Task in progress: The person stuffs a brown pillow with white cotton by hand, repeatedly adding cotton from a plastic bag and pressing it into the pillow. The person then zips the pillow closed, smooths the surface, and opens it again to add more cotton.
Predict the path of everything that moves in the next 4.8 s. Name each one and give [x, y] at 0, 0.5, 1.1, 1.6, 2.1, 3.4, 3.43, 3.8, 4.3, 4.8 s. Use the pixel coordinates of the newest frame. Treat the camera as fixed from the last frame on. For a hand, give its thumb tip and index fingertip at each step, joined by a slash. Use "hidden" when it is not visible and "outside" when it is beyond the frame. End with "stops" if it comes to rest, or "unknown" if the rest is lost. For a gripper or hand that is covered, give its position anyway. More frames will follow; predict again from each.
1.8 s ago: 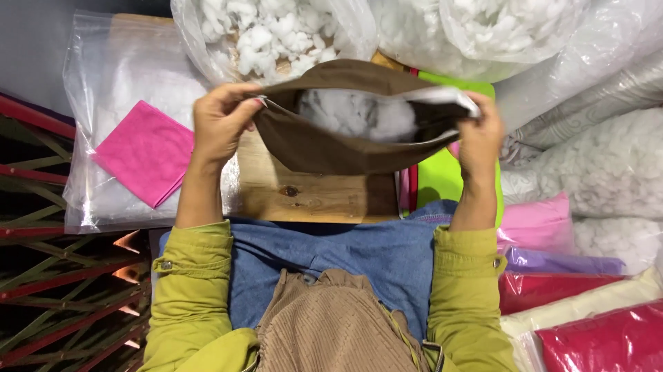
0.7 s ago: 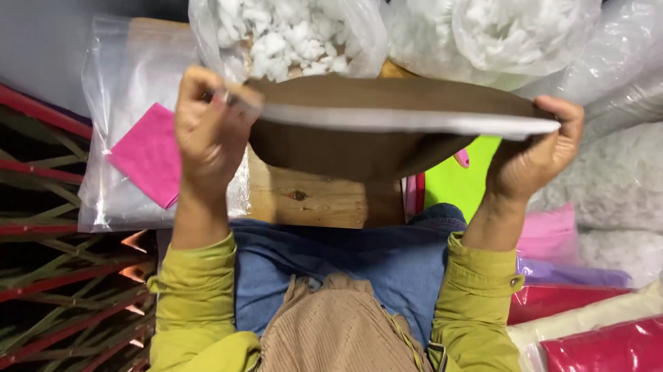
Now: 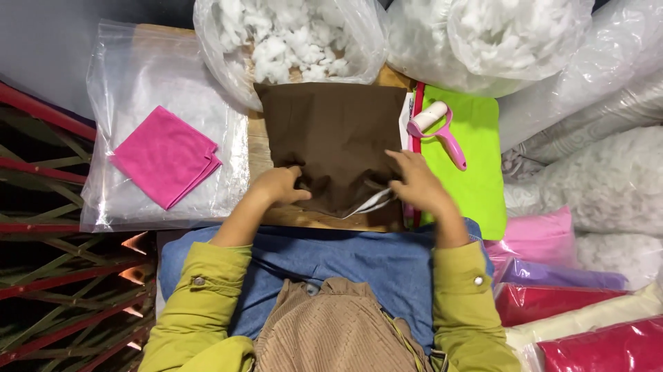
left hand: [313, 196]/[297, 175] [326, 156]/[317, 157] [330, 149]/[319, 129] [330, 133]/[312, 117] [320, 121]/[301, 103] [322, 144]/[313, 135] [323, 140]/[318, 133] [324, 138]/[312, 115] [323, 117]/[314, 99] [329, 137]/[324, 124]
right hand: [389, 182]/[386, 154] [349, 166]/[349, 142] [342, 145]/[344, 125] [342, 126]/[352, 110] [352, 116]/[367, 98] [359, 142]/[362, 129] [357, 140]/[359, 126] [359, 126]/[370, 107] [336, 112]/[340, 92] [343, 136]/[345, 118]

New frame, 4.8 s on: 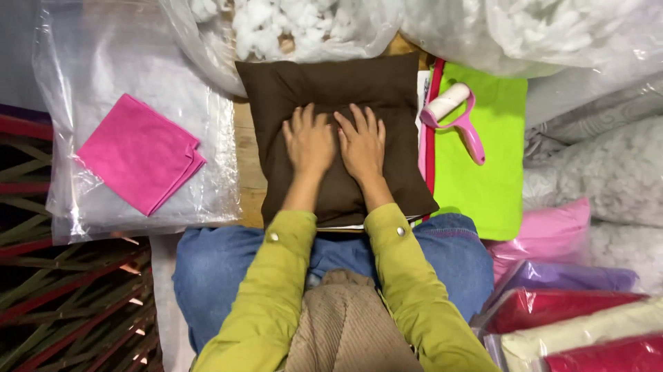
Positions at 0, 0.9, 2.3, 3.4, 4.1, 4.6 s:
brown pillow with white zipper: [335, 141] [336, 144] [330, 144] [354, 151] [363, 152] [349, 159]
left hand: [328, 122]/[322, 106] [348, 206]/[340, 182] [321, 150]/[327, 141] [254, 122]/[251, 101] [257, 127]/[249, 91] [275, 107]/[284, 100]
right hand: [345, 122]/[347, 101] [374, 183]/[374, 169] [360, 161]/[360, 131] [480, 144]/[476, 100] [512, 142]/[512, 104] [449, 124]/[443, 101]

